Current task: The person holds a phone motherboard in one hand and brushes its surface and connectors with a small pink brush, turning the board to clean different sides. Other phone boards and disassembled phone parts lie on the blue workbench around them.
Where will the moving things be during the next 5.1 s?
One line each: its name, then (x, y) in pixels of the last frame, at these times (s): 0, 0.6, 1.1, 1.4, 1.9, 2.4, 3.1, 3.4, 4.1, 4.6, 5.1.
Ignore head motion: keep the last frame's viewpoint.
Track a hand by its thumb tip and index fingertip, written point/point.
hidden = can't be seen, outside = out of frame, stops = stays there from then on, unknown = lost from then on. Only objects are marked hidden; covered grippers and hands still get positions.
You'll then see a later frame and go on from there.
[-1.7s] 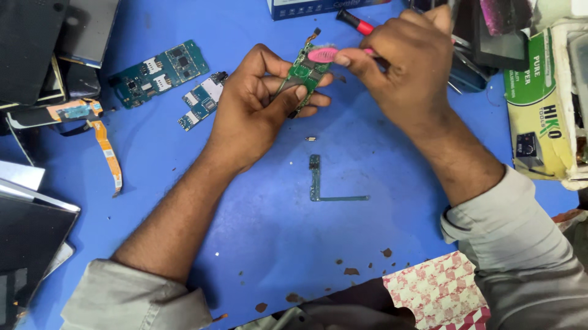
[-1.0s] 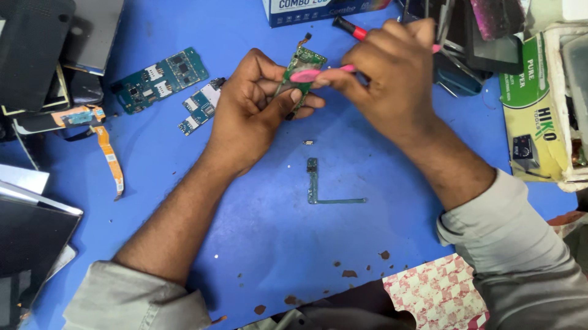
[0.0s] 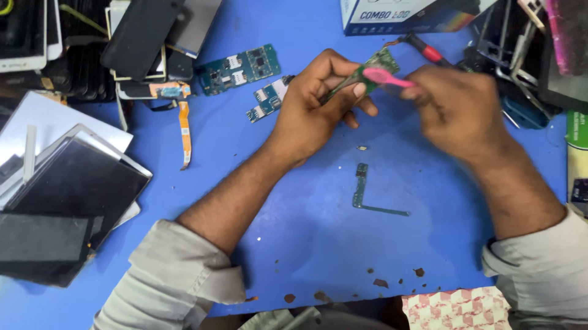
pink toothbrush: (404, 83) (414, 73) (412, 73) (400, 82) (415, 69) (387, 89) (396, 83) (396, 84) (394, 87) (387, 94) (406, 81)
left hand: (360, 85)/(363, 76) (361, 82)/(362, 73) (362, 79)/(365, 71) (361, 82)/(374, 58) (360, 85)/(375, 62) (359, 84)/(373, 60) (364, 86)/(376, 63) (363, 86)/(377, 60) (341, 69)/(368, 54) (350, 75)/(377, 58) (357, 82)/(375, 60)
right hand: (409, 89)/(408, 87) (406, 78)/(415, 98) (414, 69)/(421, 96) (402, 79)/(413, 98) (405, 77)/(418, 100) (393, 87)/(410, 106) (395, 85)/(411, 105) (395, 84)/(414, 107) (387, 90)/(410, 109) (390, 95)/(414, 113) (395, 85)/(418, 106)

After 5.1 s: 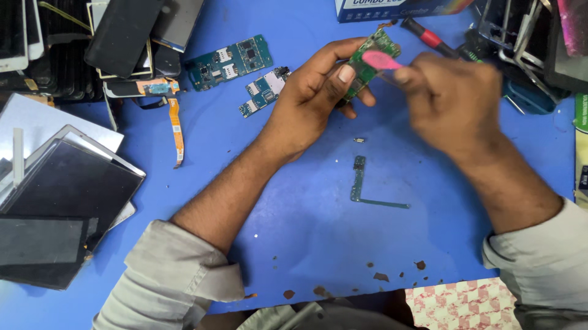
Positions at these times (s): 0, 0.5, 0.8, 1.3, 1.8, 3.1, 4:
pink toothbrush: (401, 67) (393, 83) (393, 83) (399, 82) (409, 73) (396, 81) (417, 66)
left hand: (349, 70)/(369, 46) (362, 82)/(371, 50) (368, 90)/(369, 50) (365, 84)/(367, 53) (355, 73)/(369, 54) stops
right hand: (390, 72)/(416, 93) (383, 81)/(421, 97) (381, 85)/(416, 97) (386, 87)/(422, 93) (386, 78)/(416, 83) (383, 80)/(420, 96) (391, 69)/(426, 93)

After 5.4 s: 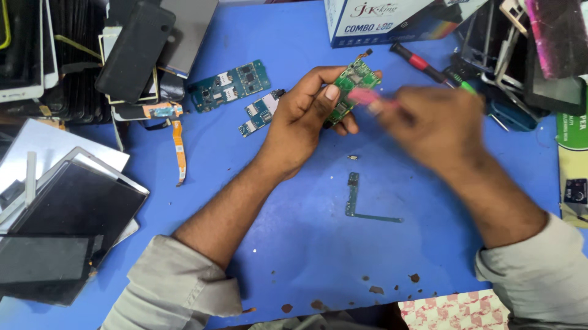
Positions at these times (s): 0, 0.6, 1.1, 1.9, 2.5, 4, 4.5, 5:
green phone motherboard: (351, 89) (351, 89) (351, 87) (352, 91) (350, 90) (354, 87) (348, 85) (340, 83)
pink toothbrush: (388, 104) (407, 92) (384, 106) (390, 102) (403, 91) (374, 117) (387, 106) (380, 111)
left hand: (336, 87)/(355, 76) (337, 87)/(358, 78) (336, 88)/(357, 77) (336, 89)/(357, 77) (336, 87)/(357, 74) (338, 88)/(357, 71) (339, 89)/(344, 68) (336, 86)/(338, 67)
right hand: (372, 105)/(406, 115) (381, 103)/(415, 112) (376, 110)/(407, 114) (377, 107)/(411, 117) (382, 100)/(416, 114) (368, 118)/(398, 119) (367, 113)/(401, 117) (368, 118)/(410, 127)

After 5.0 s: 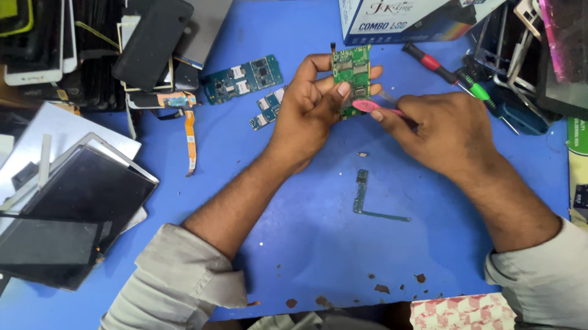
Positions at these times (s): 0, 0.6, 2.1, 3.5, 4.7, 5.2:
green phone motherboard: (352, 81) (356, 83) (352, 84) (364, 90) (353, 75) (348, 73)
pink toothbrush: (390, 111) (397, 112) (415, 109) (407, 119) (482, 77) (427, 94)
left hand: (348, 83)/(351, 64) (349, 86)/(361, 63) (347, 81)/(361, 68) (359, 93)/(373, 75) (351, 77)/(363, 64) (342, 72)/(348, 50)
right hand: (378, 117)/(420, 128) (389, 119)/(420, 118) (393, 121)/(427, 112) (387, 129)/(432, 117) (451, 90)/(499, 99) (414, 99)/(437, 92)

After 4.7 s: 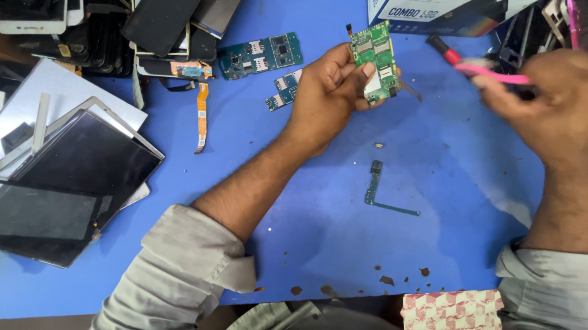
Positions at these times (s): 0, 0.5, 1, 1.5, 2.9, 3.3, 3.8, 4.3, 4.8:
green phone motherboard: (376, 62) (371, 59) (370, 59) (370, 62) (373, 57) (381, 67) (388, 81) (396, 90) (400, 94)
pink toothbrush: (502, 78) (449, 89) (446, 90) (445, 94) (416, 102) (420, 95) (443, 80) (413, 100) (443, 81)
left hand: (374, 64)/(386, 53) (367, 58)/(373, 36) (365, 59)/(359, 28) (367, 60)/(357, 28) (370, 66)/(370, 53) (377, 77)/(383, 55) (387, 86)/(380, 63) (392, 109)/(402, 54) (391, 107)/(401, 58)
right hand: (468, 88)/(515, 101) (435, 93)/(459, 88) (438, 95)/(455, 90) (433, 99)/(454, 94) (410, 108)/(422, 102) (421, 97)/(434, 92) (433, 88)/(444, 89) (418, 101)/(428, 93) (433, 89)/(446, 86)

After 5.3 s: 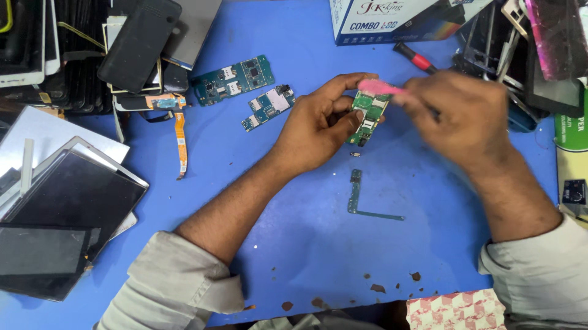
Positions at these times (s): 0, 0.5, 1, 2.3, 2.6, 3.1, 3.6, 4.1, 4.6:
green phone motherboard: (368, 113) (371, 112) (369, 114) (363, 102) (366, 102) stops
pink toothbrush: (401, 91) (421, 73) (406, 90) (412, 79) (406, 85) (385, 102) (407, 87) (397, 94) (392, 100)
left hand: (360, 117)/(371, 76) (362, 118)/(373, 75) (359, 117)/(372, 72) (357, 106)/(363, 72) (360, 107)/(363, 77) (360, 106)/(359, 73) (361, 108)/(361, 79) stops
right hand: (399, 94)/(414, 90) (411, 85)/(422, 82) (404, 94)/(415, 91) (407, 87)/(419, 88) (397, 90)/(411, 90) (387, 105)/(402, 99) (398, 97)/(410, 93) (393, 98)/(409, 94) (393, 103)/(406, 97)

